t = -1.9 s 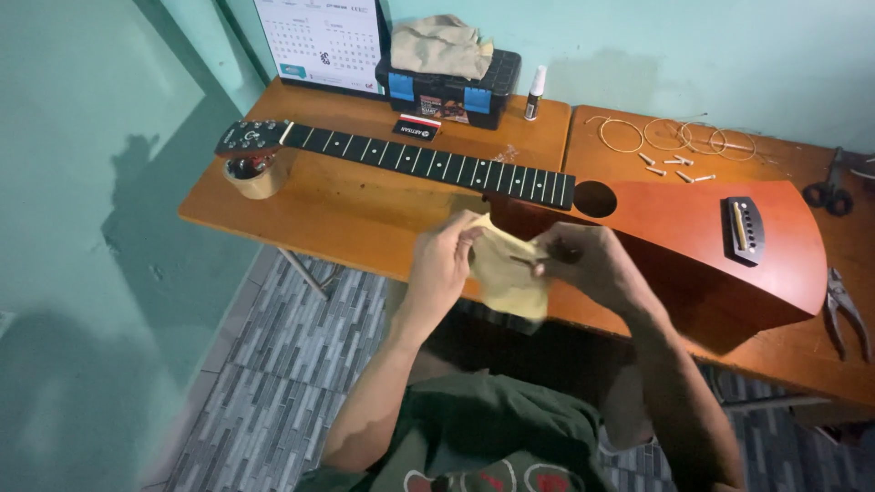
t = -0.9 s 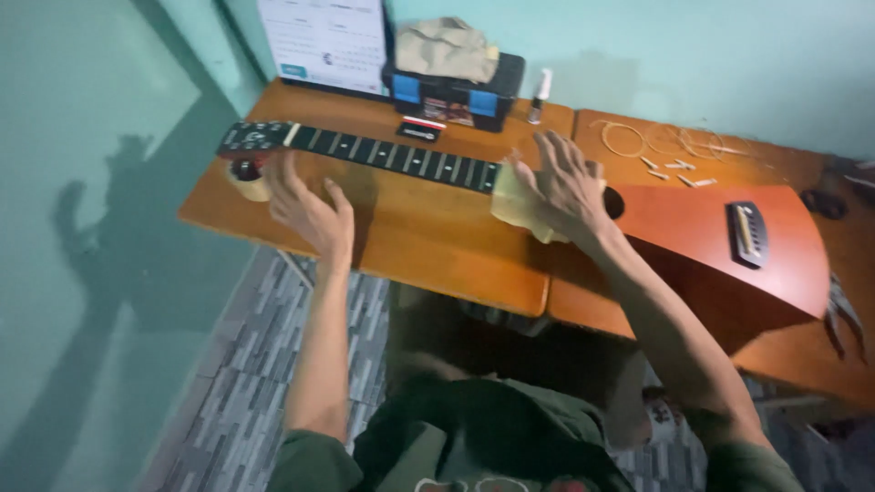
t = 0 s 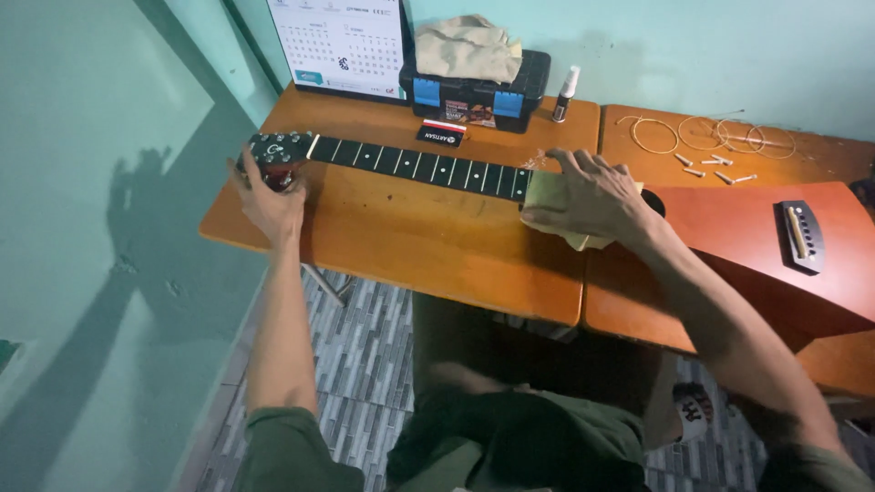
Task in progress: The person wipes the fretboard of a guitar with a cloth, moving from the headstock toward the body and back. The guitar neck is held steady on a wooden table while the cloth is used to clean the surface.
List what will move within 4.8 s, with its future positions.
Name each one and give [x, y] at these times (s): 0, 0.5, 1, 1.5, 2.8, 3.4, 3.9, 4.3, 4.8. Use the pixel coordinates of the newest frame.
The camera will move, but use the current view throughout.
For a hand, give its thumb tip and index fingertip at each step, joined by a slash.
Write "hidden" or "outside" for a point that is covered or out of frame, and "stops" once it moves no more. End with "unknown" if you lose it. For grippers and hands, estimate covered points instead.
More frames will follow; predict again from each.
yellow cleaning cloth: [574, 208] [482, 179] [366, 161] [590, 211] [434, 178] [434, 181] [375, 169] [562, 207] [483, 201]
right hand: [523, 216]/[550, 152] [430, 195]/[447, 160] [340, 173]/[335, 139] [549, 228]/[563, 167] [477, 210]/[448, 165] [431, 193]/[397, 163] [379, 180]/[352, 148] [597, 198]/[564, 165] [444, 160]/[419, 138]

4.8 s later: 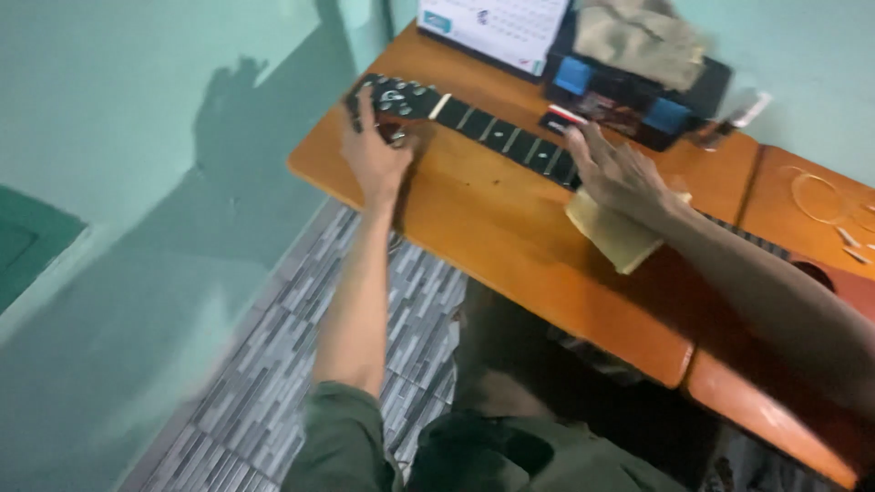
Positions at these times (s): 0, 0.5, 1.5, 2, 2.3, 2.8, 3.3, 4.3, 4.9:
yellow cleaning cloth: [622, 224] [477, 151] [789, 312] [779, 294] [787, 250] [835, 293] [758, 260] [724, 254] [613, 208]
right hand: [590, 164]/[574, 132] [434, 47]/[452, 105] [756, 211]/[747, 175] [790, 249]/[833, 269] [824, 204]/[820, 183] outside [771, 202]/[791, 169] [690, 196]/[685, 203] [559, 126]/[567, 112]

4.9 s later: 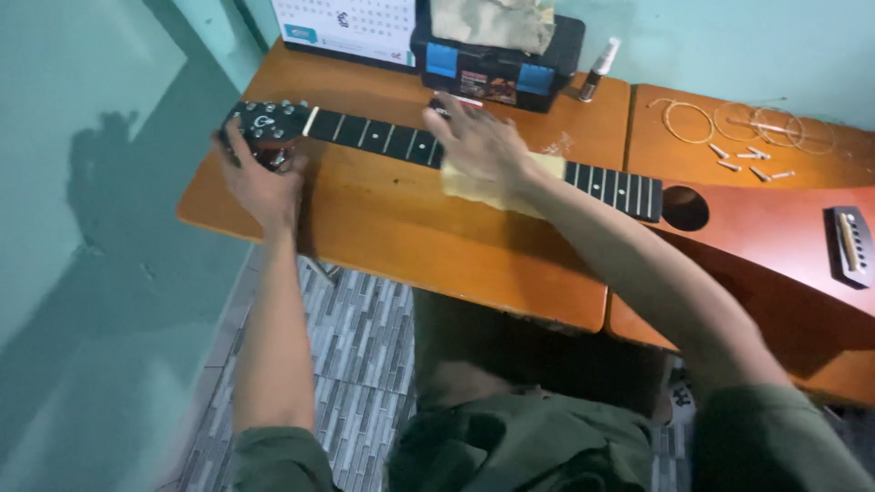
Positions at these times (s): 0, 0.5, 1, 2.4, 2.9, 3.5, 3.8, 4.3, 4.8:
yellow cleaning cloth: [500, 182] [631, 217] [634, 204] [638, 191] [641, 187] [646, 183] [637, 199] [641, 189] [634, 192]
left hand: [301, 153]/[227, 116] [296, 153]/[229, 116] [296, 153]/[226, 115] [292, 152]/[243, 112] [306, 137]/[243, 119] [298, 139]/[237, 126] [311, 142]/[242, 118] [344, 147]/[355, 111] [322, 146]/[325, 133]
right hand: [422, 118]/[433, 100] [628, 162]/[641, 109] [581, 212]/[619, 169] [591, 183]/[606, 155] [582, 193]/[612, 160] [587, 180]/[615, 148] [587, 234]/[614, 187] [577, 240]/[614, 192] [567, 237]/[608, 196]

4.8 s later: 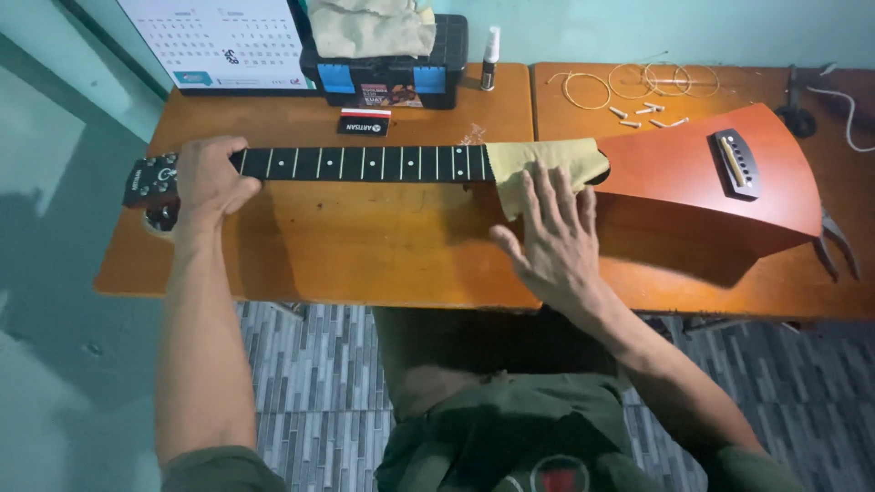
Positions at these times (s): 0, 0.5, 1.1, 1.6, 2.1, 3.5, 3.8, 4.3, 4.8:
yellow cleaning cloth: [544, 169] [545, 166] [511, 161] [495, 171] [508, 179] [466, 167] [456, 164] [450, 164] [448, 165]
right hand: [492, 226]/[525, 179] [492, 226]/[520, 172] [462, 177]/[476, 132] [463, 140]/[463, 100] [439, 165]/[442, 129] [392, 132]/[423, 144] [395, 186]/[409, 136] [443, 186]/[443, 156] [447, 178]/[432, 151]

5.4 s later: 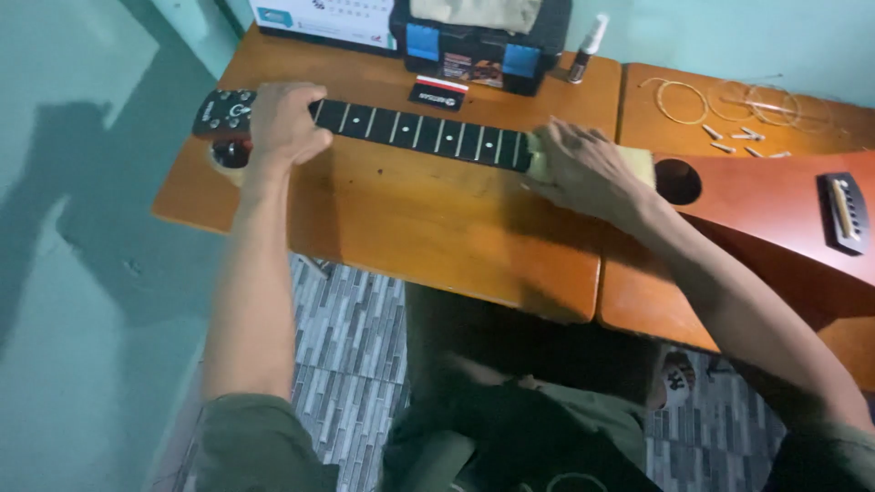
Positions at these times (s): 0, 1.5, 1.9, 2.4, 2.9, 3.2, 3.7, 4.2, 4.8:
yellow cleaning cloth: [591, 165] [389, 133] [509, 157] [551, 168] [566, 165] [547, 164] [444, 142] [592, 168] [453, 146]
left hand: [317, 137]/[327, 96] [308, 106]/[312, 118] [304, 132]/[320, 112] [312, 133]/[317, 115] [311, 129]/[331, 100] [317, 121]/[326, 113] [320, 124]/[317, 117] [317, 127]/[330, 88] [293, 148]/[279, 53]
right hand: [522, 180]/[537, 138] [339, 161]/[332, 67] [465, 178]/[465, 110] [522, 219]/[552, 117] [506, 226]/[525, 133] [509, 184]/[544, 69] [343, 114]/[384, 35] [528, 132]/[552, 141] [439, 179]/[452, 111]

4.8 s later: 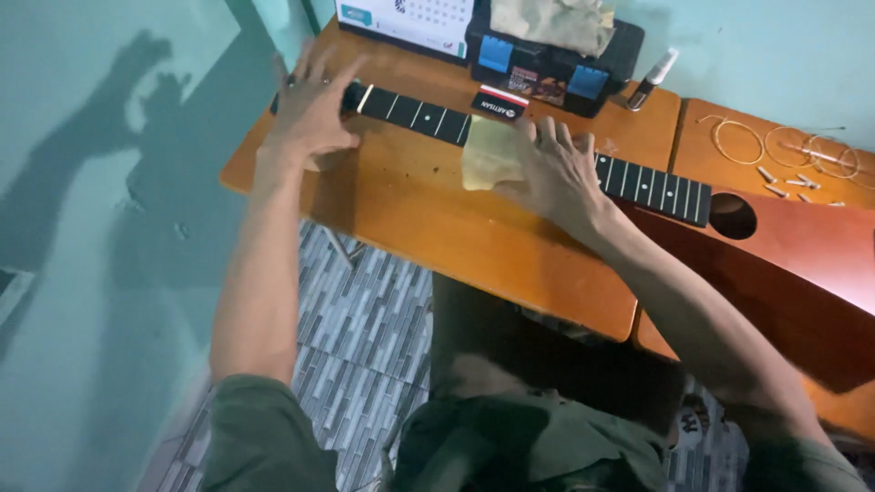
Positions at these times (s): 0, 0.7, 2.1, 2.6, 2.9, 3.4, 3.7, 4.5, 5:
yellow cleaning cloth: [517, 159] [420, 118] [464, 137] [644, 191] [477, 142] [533, 160] [585, 176] [408, 124] [618, 197]
left hand: [362, 142]/[367, 53] [356, 113]/[358, 81] [339, 128]/[354, 83] [346, 129]/[362, 81] [345, 127]/[356, 82] [342, 126]/[363, 78] [346, 128]/[362, 78] [362, 121]/[363, 77] [353, 123]/[370, 63]
right hand: [497, 188]/[522, 126] [438, 132]/[442, 99] [402, 144]/[424, 53] [560, 197]/[605, 112] [386, 148]/[418, 50] [491, 160]/[495, 128] [584, 186]/[590, 143] [403, 94]/[413, 103] [633, 171]/[643, 168]

